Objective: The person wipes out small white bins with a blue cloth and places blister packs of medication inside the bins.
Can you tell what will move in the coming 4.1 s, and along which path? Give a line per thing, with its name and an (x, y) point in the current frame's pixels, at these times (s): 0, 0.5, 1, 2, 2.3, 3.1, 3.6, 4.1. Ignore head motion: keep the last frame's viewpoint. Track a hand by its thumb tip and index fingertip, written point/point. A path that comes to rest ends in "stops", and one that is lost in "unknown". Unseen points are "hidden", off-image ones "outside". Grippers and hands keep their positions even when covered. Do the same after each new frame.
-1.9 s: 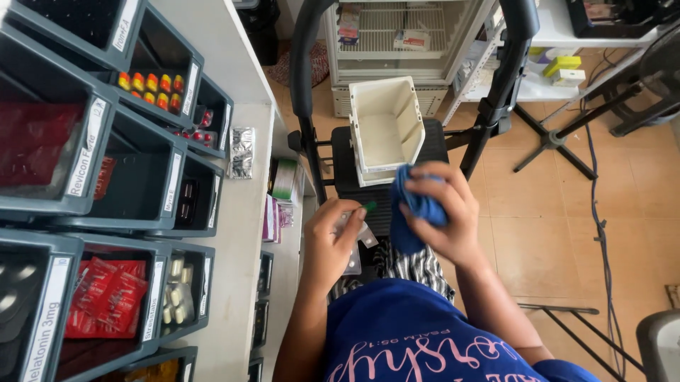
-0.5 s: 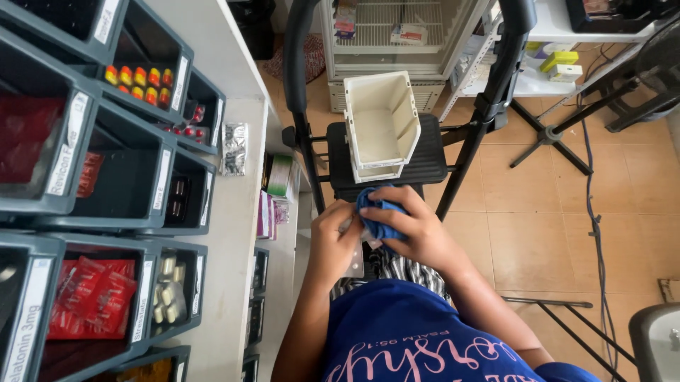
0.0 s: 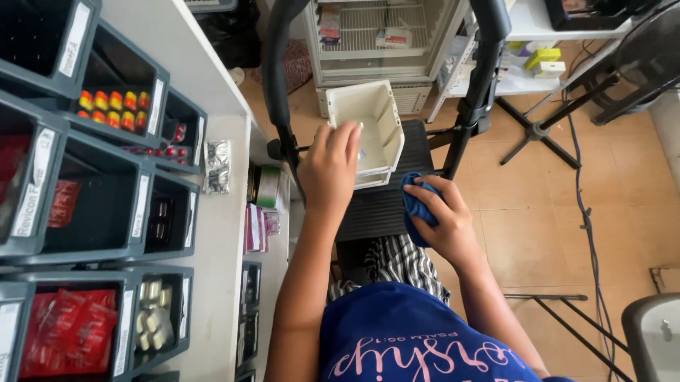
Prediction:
blue cloth: (419, 208) (430, 191) (400, 194) (382, 206) (383, 236) (408, 220) (389, 227) (394, 217)
short silver blister pack: hidden (362, 134) (361, 193) (361, 203) (368, 203) (378, 199) (363, 219) hidden
long green-backed blister pack: (345, 253) (348, 232) (350, 211) (350, 270) (349, 268) (348, 276) (344, 282) (358, 271)
left hand: (357, 132)/(354, 126) (363, 114)/(358, 92) (366, 179)/(349, 150) (356, 214)/(359, 214) (351, 217)/(352, 219) (362, 223)/(360, 211) (360, 224)/(374, 221) (379, 220)/(386, 220)
right hand: (414, 215)/(409, 188) (419, 195)/(421, 171) (385, 195)/(395, 161) (386, 211)/(370, 184) (383, 216)/(391, 204) (394, 215)/(404, 197) (396, 242)/(366, 218) (388, 228)/(374, 201)

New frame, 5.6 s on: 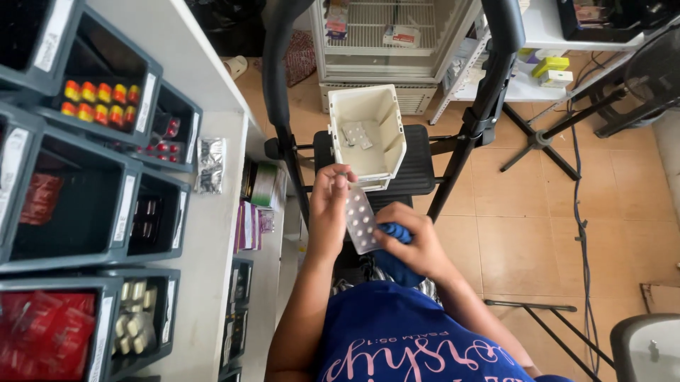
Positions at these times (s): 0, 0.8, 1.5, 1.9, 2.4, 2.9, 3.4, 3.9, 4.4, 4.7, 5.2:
blue cloth: (396, 246) (386, 233) (354, 250) (403, 223) (403, 223) (404, 249) (374, 259) (423, 224) (408, 200) (390, 244) (442, 199)
long green-backed blister pack: (360, 219) (350, 222) (342, 215) (337, 212) (347, 222) (374, 213) (364, 215) (370, 224) (367, 231) (376, 211) (370, 180)
silver blister strip: hidden (330, 239) (325, 244) (321, 247) (325, 253) (313, 227) hidden hidden hidden hidden hidden
left hand: (343, 179)/(347, 171) (349, 231)/(343, 203) (346, 244)/(345, 223) (309, 226)/(309, 205) (313, 226)/(319, 205) (328, 223)/(317, 198) (344, 240)/(365, 224) (340, 242)/(364, 221) (343, 243)/(359, 211) (351, 228)/(368, 212) (358, 198)/(377, 191)
right hand: (375, 239)/(378, 228) (377, 252)/(367, 229) (343, 261)/(334, 243) (407, 208)/(414, 201) (400, 208)/(404, 200) (391, 232)/(410, 222) (363, 268)/(366, 247) (414, 209)/(426, 203) (397, 200)/(404, 192) (385, 235)/(390, 227) (440, 188)/(446, 179)

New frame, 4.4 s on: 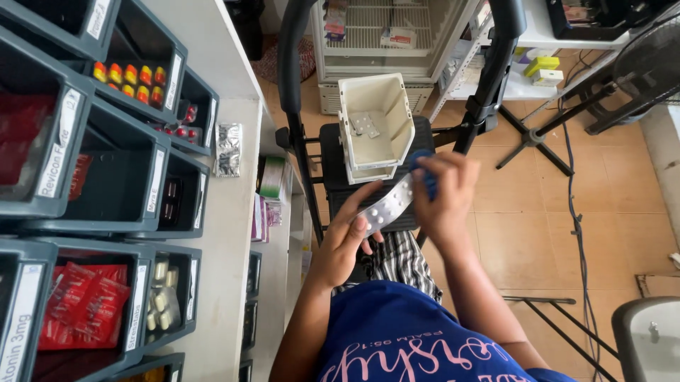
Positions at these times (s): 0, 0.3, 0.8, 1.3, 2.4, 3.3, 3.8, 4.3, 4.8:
blue cloth: (424, 175) (408, 219) (456, 176) (445, 183) (408, 175) (398, 218) (369, 203) (369, 202) (420, 193)
long green-backed blister pack: (386, 206) (392, 189) (382, 164) (375, 131) stops
silver blister strip: hidden hidden hidden (379, 177) hidden (362, 207) (359, 217) (365, 200) (371, 184)
left hand: (363, 215)/(376, 187) (369, 203)/(384, 191) (372, 180)/(389, 175) (382, 153)/(384, 156) (373, 190)/(398, 164) (373, 198)/(369, 188) (326, 198)/(370, 173) (333, 198)/(371, 168) (375, 166)/(382, 147)
right hand: (413, 177)/(420, 167) (402, 211)/(407, 201) (453, 165)/(460, 156) (437, 178)/(440, 169) (404, 171)/(411, 158) (405, 211)/(407, 196) (363, 195)/(368, 179) (357, 203)/(364, 189) (417, 177)/(425, 169)

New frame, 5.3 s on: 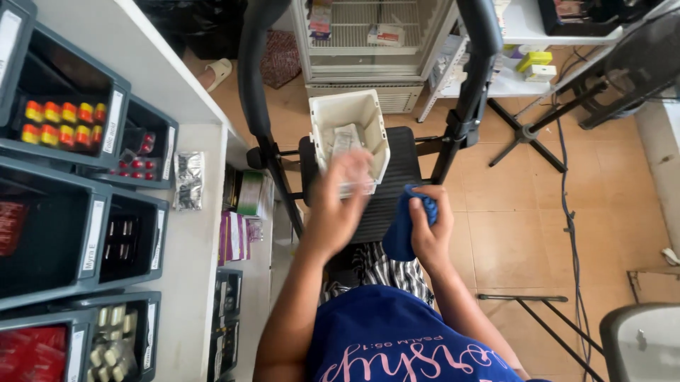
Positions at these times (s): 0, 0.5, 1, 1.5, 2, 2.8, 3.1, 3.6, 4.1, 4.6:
blue cloth: (409, 221) (367, 213) (358, 230) (389, 228) (442, 204) (439, 239) (409, 285) (389, 363) (350, 369) (354, 361)
white stacked bin: (348, 138) (348, 138) (348, 138) (348, 138) (355, 142) (348, 224) (339, 311) (325, 369) (297, 381) outside
long green-backed blister pack: (351, 140) (351, 140) (351, 140) (351, 140) (365, 151) (364, 244) (355, 330) (332, 380) outside hidden
silver blister strip: (342, 146) (339, 147) (339, 147) (339, 147) (352, 150) (351, 249) (344, 340) outside outside hidden
left hand: (369, 178)/(365, 157) (360, 235)/(353, 206) (357, 244)/(345, 212) (384, 240)/(371, 204) (351, 189)/(324, 164) (344, 265)/(334, 255) (350, 341)/(333, 333) outside outside outside
right hand: (412, 200)/(414, 194) (385, 212)/(394, 199) (346, 253)/(361, 203) (385, 242)/(403, 209) (449, 205)/(446, 190) (443, 235)/(427, 209) (406, 283)/(392, 270) (384, 364)/(372, 371) (345, 372)/(332, 375) (350, 364)/(338, 365)

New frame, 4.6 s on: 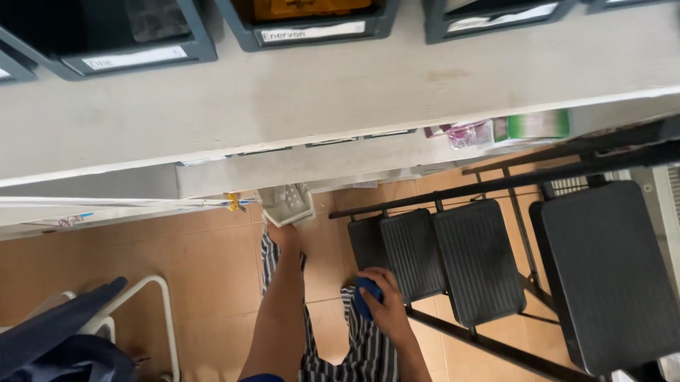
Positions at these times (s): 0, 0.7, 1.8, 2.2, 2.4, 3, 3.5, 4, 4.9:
blue cloth: (368, 296) (381, 302) (403, 291) (404, 290) (404, 292) (422, 346) outside outside outside
white bin with brown and silver blister packs: hidden hidden hidden (330, 178) (332, 181) (321, 217) (379, 258) outside outside
left hand: (279, 214)/(273, 207) (285, 178)/(277, 177) (330, 164)/(323, 157) (325, 175)/(319, 168) (322, 186)/(316, 180) (328, 250)/(322, 244) (356, 307)/(357, 295) (480, 341)/(491, 330) (664, 311)/(671, 302)
right hand: (363, 290)/(360, 275) (376, 294)/(376, 280) (400, 284)/(400, 270) (401, 283)/(403, 271) (403, 285)/(404, 273) (422, 340)/(417, 322) outside outside outside

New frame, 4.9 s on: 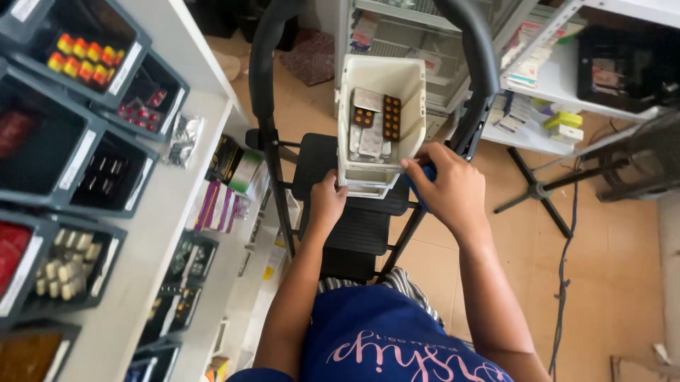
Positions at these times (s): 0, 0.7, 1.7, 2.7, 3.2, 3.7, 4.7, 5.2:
blue cloth: (423, 178) (419, 151) (405, 156) (438, 221) (406, 214) (404, 216) (369, 221) (363, 208)
white bin with brown and silver blister packs: (381, 114) (375, 104) (375, 99) (421, 159) (391, 163) (382, 154) stops
white stacked bin: (369, 185) (357, 176) (355, 172) (343, 132) (332, 131) stops
left hand: (345, 184)/(340, 178) (347, 159)/(334, 143) (338, 151)/(332, 140) (318, 151)/(310, 144) (303, 156)/(293, 133) (335, 154)/(350, 132) (338, 164)/(351, 132) (347, 151)/(342, 120)
right hand: (404, 159)/(420, 160) (400, 123)/(424, 128) (400, 116)/(416, 129) (450, 187)/(455, 198) (412, 186)/(418, 195) (404, 189)/(411, 190) (364, 197)/(367, 194) (362, 179)/(366, 174)

